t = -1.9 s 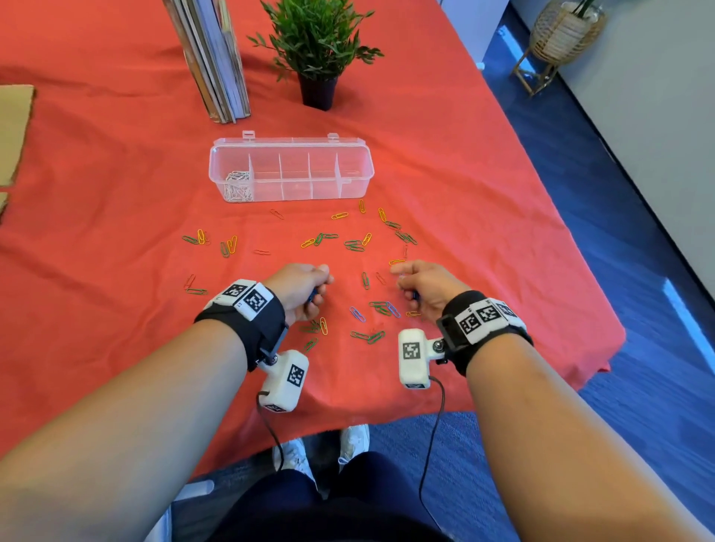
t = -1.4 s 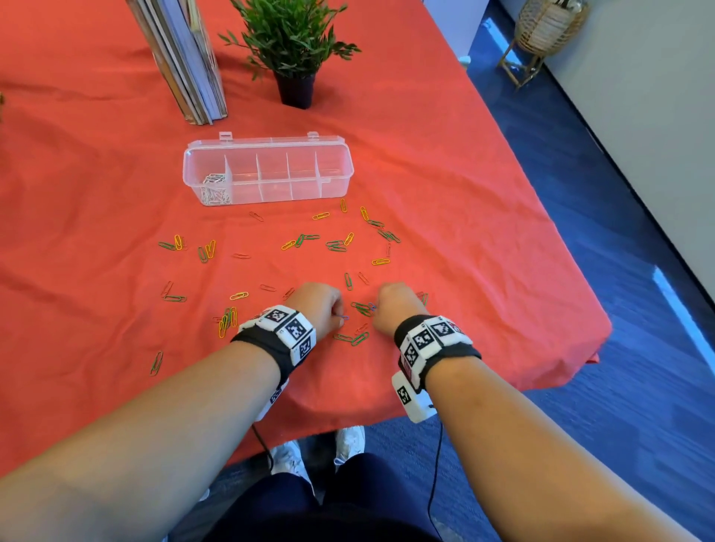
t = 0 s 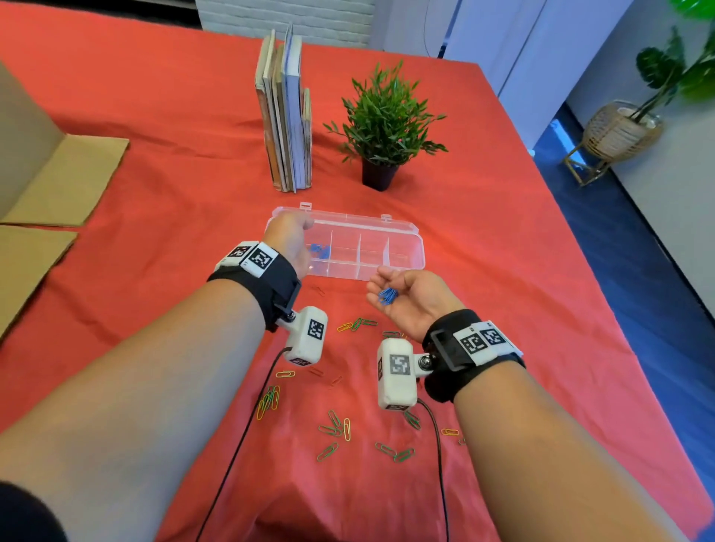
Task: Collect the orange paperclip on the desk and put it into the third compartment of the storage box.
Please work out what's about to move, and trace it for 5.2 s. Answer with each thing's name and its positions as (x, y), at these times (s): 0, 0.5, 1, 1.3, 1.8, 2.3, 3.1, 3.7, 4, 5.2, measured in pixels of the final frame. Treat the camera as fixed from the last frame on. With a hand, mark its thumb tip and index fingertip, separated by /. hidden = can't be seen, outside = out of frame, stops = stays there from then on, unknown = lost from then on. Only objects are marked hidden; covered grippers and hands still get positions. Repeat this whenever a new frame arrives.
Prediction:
bunch of blue paperclips: (388, 296) (330, 228) (316, 252) stops
left hand: (313, 226)/(312, 218) (236, 292)/(242, 280) (215, 324)/(224, 318) (213, 347)/(222, 335) (216, 348)/(223, 346) (185, 370)/(192, 369) (307, 366)/(324, 359) (292, 359)/(303, 361) (229, 369)/(253, 374) (274, 366)/(291, 364)
right hand: (390, 290)/(376, 275) (329, 242)/(318, 223) (327, 274)/(310, 278) (319, 300)/(312, 295) (319, 319)/(322, 310) (292, 330)/(290, 322) (400, 336)/(394, 332) (416, 377)/(428, 368) (387, 365)/(379, 378) (401, 361)/(393, 368)

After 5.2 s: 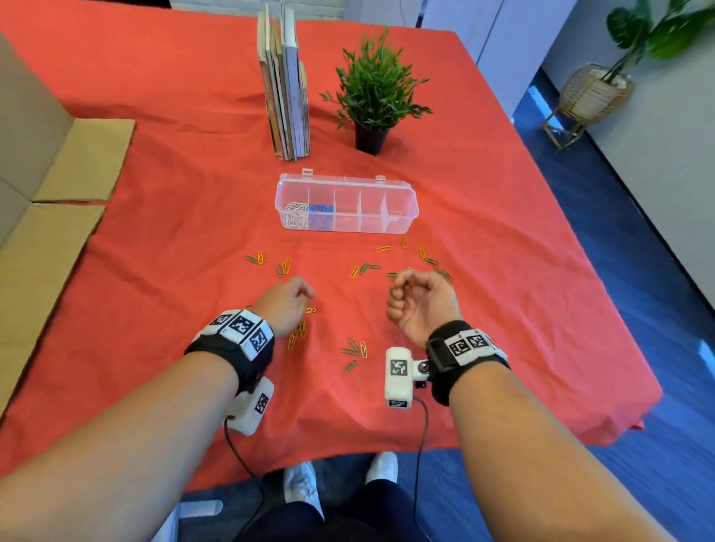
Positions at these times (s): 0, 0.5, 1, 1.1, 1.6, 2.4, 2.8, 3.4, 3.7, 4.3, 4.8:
bunch of orange paperclips: (409, 304) hidden hidden hidden hidden hidden hidden hidden hidden (377, 245) hidden
yellow paperclip: (435, 297) (435, 297) hidden hidden hidden (387, 288) (366, 291) (358, 297) (353, 300) (345, 306) (345, 306)
left hand: (300, 299)/(314, 298) (395, 289)/(413, 291) (449, 278)/(441, 278) (450, 285)/(441, 283) (429, 289)/(427, 285) (386, 281)/(387, 277) (363, 290)/(365, 284) (367, 292)/(368, 288) (362, 292)/(363, 293) (273, 242)/(282, 240) (294, 220)/(302, 216)
right hand: (407, 280)/(401, 286) (471, 305)/(475, 310) (460, 334)/(463, 327) (463, 334)/(461, 324) (476, 282)/(467, 279) (426, 266)/(431, 265) (415, 275)/(404, 267) (414, 278)/(407, 275) (416, 283)/(405, 276) (375, 238)/(362, 227) (359, 192)/(356, 179)

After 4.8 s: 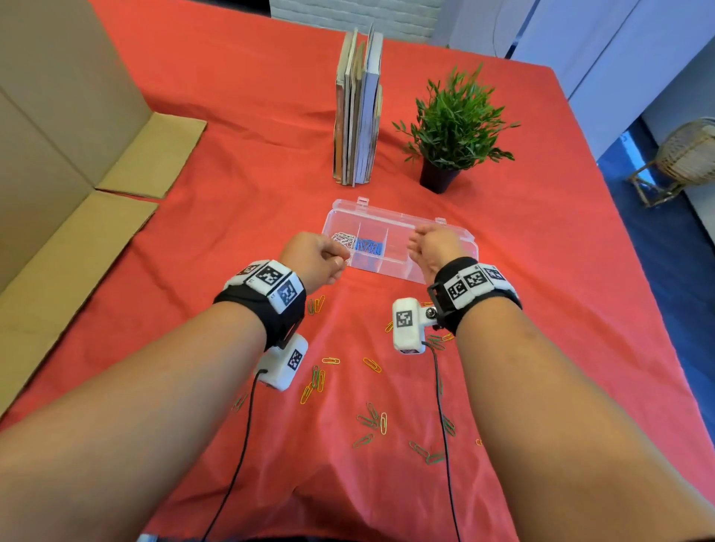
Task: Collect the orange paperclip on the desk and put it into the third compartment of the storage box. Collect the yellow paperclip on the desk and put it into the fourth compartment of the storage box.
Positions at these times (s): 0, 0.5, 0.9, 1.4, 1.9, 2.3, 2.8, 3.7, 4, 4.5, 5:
left hand: (337, 260)/(346, 256) (394, 240)/(403, 238) (398, 241)/(410, 234) (300, 299)/(308, 295) (288, 300)/(293, 295) (319, 308)/(314, 306) (323, 307)/(326, 308) (300, 291)/(298, 287) (297, 298)/(293, 296) (285, 281)/(293, 295) (272, 323)/(272, 333)
right hand: (414, 240)/(413, 227) (446, 255)/(440, 236) (473, 283)/(463, 273) (442, 304)/(443, 297) (435, 291)/(432, 299) (420, 305)/(426, 299) (399, 305)/(393, 306) (397, 343)/(398, 327) (397, 344)/(395, 330) (388, 334)/(381, 338) (387, 346)/(382, 347)

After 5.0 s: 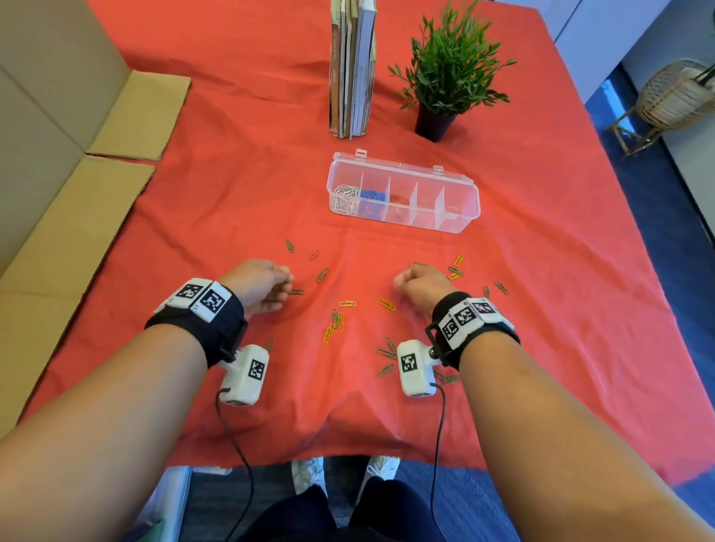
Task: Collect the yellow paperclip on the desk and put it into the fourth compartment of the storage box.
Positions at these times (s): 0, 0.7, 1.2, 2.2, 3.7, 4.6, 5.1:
bunch of yellow paperclips: hidden hidden (374, 298) (359, 306) hidden (511, 309) hidden
left hand: (290, 270)/(292, 278) (334, 334)/(318, 326) (314, 323)/(306, 327) (335, 316)/(332, 310) (341, 331)/(330, 336) (392, 275)/(405, 275) (466, 262)/(462, 266)
right hand: (400, 286)/(395, 286) (400, 317)/(401, 304) (373, 282)/(375, 279) (362, 301)/(366, 300) (403, 346)/(407, 333) (508, 296)/(507, 291) (488, 293)/(483, 295)

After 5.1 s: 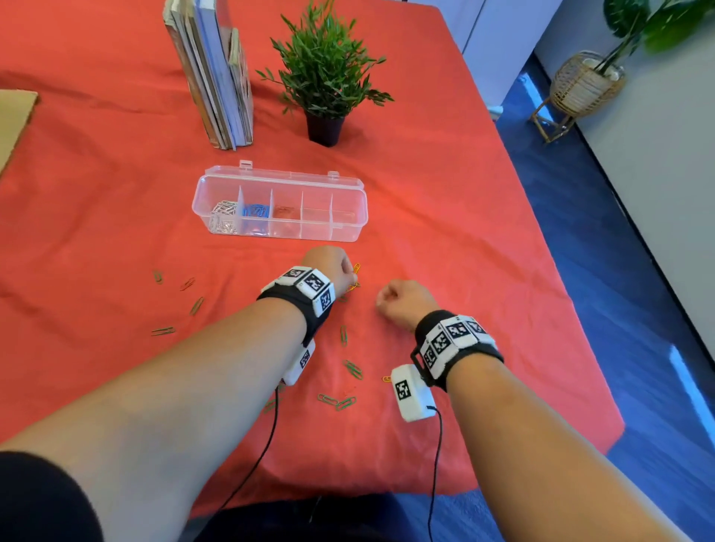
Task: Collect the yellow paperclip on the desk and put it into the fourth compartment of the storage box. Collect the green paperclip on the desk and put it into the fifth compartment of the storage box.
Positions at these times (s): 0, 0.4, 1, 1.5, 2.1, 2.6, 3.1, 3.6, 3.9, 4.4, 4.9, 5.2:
bunch of yellow paperclips: hidden hidden hidden hidden (306, 254) (308, 189) (319, 215) stops
bunch of yellow paperclips: hidden hidden hidden hidden (393, 321) (351, 219) (331, 188) (315, 216) stops
left hand: (354, 274)/(352, 278) (339, 288)/(336, 284) (328, 297)/(344, 297) (323, 321)/(339, 328) (294, 263)/(316, 262) (305, 196)/(323, 183) (282, 200)/(293, 171) (160, 263)/(170, 254) (175, 285)/(180, 279) (189, 286)/(195, 283) (195, 275)/(207, 273) (249, 276)/(258, 272)
right hand: (381, 303)/(377, 305) (358, 272)/(350, 263) (384, 314)/(378, 313) (382, 368)/(398, 362) (381, 301)/(374, 299) (348, 208)/(341, 204) (327, 190)/(317, 185) (338, 256)/(328, 250) (354, 315)/(347, 317) (347, 376)/(354, 365) (330, 313)/(318, 309) (271, 279)/(254, 278)

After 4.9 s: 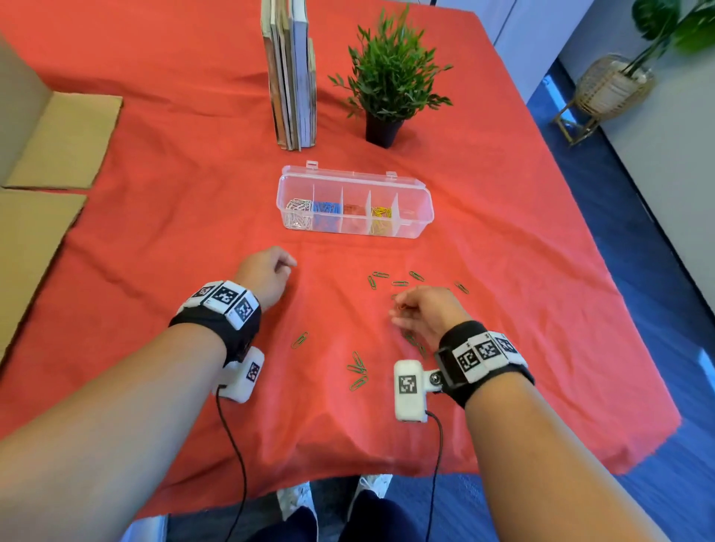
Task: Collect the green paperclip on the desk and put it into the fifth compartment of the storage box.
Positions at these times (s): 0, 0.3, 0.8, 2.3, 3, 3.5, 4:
green paperclip: (280, 295) (280, 295) (280, 295) hidden (261, 269) hidden hidden
left hand: (284, 266)/(292, 264) (339, 267)/(347, 263) (252, 263)/(264, 253) (237, 263)/(239, 263) (249, 275)/(249, 269) (268, 263)/(258, 262) (253, 280)/(248, 272)
right hand: (407, 303)/(400, 299) (353, 270)/(339, 269) (363, 192)/(348, 191) (380, 280)/(379, 271) (368, 293)/(370, 280) (359, 313)/(357, 313) (362, 359)/(360, 340)

